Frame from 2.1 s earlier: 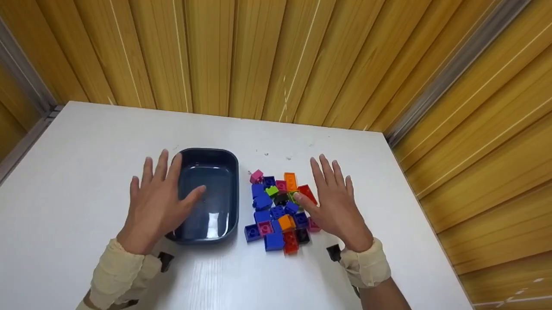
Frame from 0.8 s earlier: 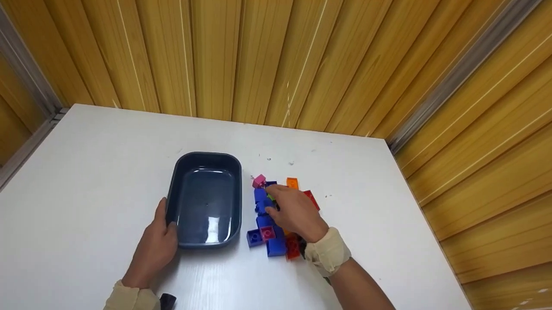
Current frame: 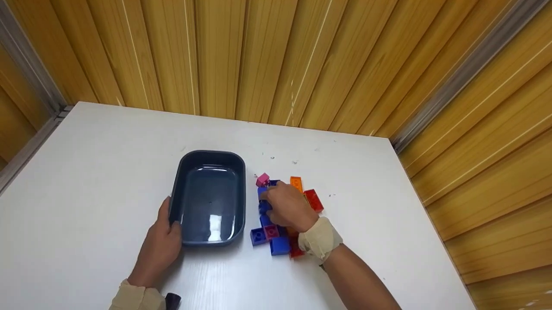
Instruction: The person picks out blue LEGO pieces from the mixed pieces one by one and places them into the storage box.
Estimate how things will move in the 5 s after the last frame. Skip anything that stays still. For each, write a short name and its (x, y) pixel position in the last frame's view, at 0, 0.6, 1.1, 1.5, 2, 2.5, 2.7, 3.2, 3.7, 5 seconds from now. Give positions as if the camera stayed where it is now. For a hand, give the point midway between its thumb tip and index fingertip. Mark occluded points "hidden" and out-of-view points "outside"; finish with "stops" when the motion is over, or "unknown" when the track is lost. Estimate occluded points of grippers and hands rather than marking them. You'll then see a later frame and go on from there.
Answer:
blue LEGO brick: (264, 207) (273, 193) (275, 188) (269, 182) (257, 179) (244, 180) (242, 179) (232, 183) (231, 191) (228, 204)
right hand: (268, 208) (273, 197) (276, 190) (270, 186) (259, 182) (246, 184) (243, 184) (234, 187) (232, 193) (233, 203)

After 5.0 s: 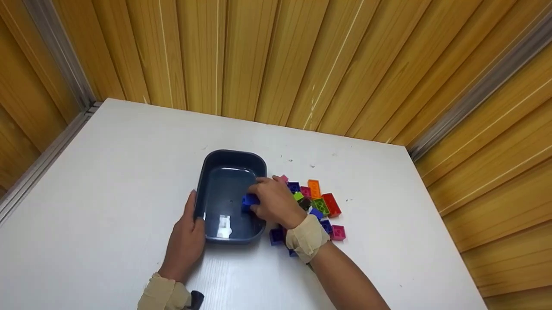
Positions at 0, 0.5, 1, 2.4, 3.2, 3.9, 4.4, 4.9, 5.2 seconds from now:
right hand: (253, 202) (252, 203) (252, 204) (265, 177) (294, 184) (297, 193) stops

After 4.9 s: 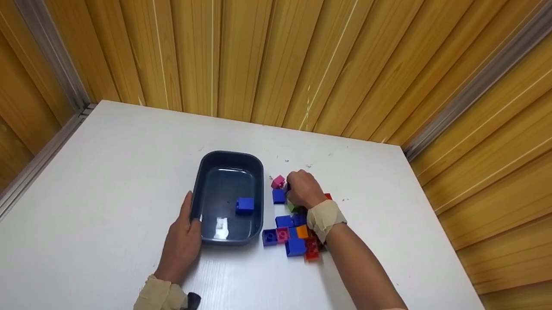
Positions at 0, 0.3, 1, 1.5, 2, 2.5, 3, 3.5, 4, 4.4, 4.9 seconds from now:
dark blue LEGO brick: (289, 185) (289, 183) (290, 175) (278, 169) (261, 166) (250, 168) (246, 172) (246, 175) (243, 179) (242, 183) (242, 185)
right hand: (295, 194) (294, 192) (291, 183) (281, 178) (263, 174) (253, 173) (249, 177) (249, 181) (247, 185) (247, 190) (247, 191)

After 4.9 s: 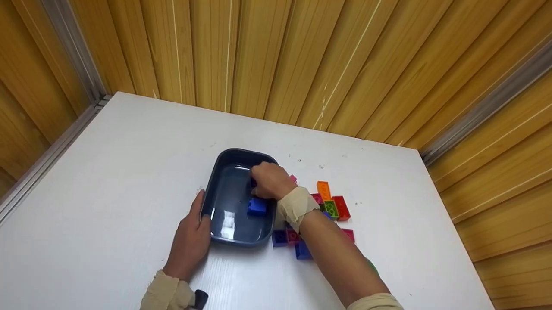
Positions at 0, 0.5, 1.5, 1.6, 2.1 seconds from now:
right hand: (259, 190) (259, 190) (258, 169) (260, 167) (275, 164)

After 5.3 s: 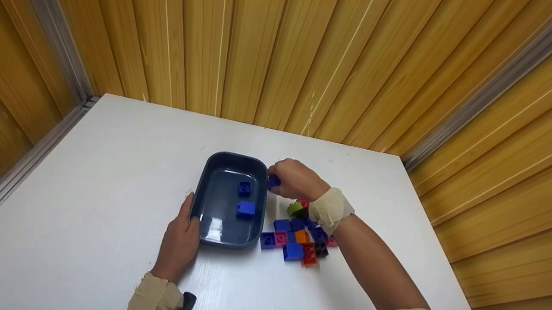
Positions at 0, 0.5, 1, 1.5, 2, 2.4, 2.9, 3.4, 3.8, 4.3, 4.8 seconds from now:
blue LEGO brick: (273, 181) (259, 180) (245, 182) (237, 187) (233, 193) (231, 198) (229, 204) (228, 204) (229, 202) (233, 205) (233, 205)
right hand: (273, 190) (259, 187) (246, 187) (238, 194) (235, 200) (232, 205) (233, 209) (233, 210) (227, 202) (239, 182) (266, 179)

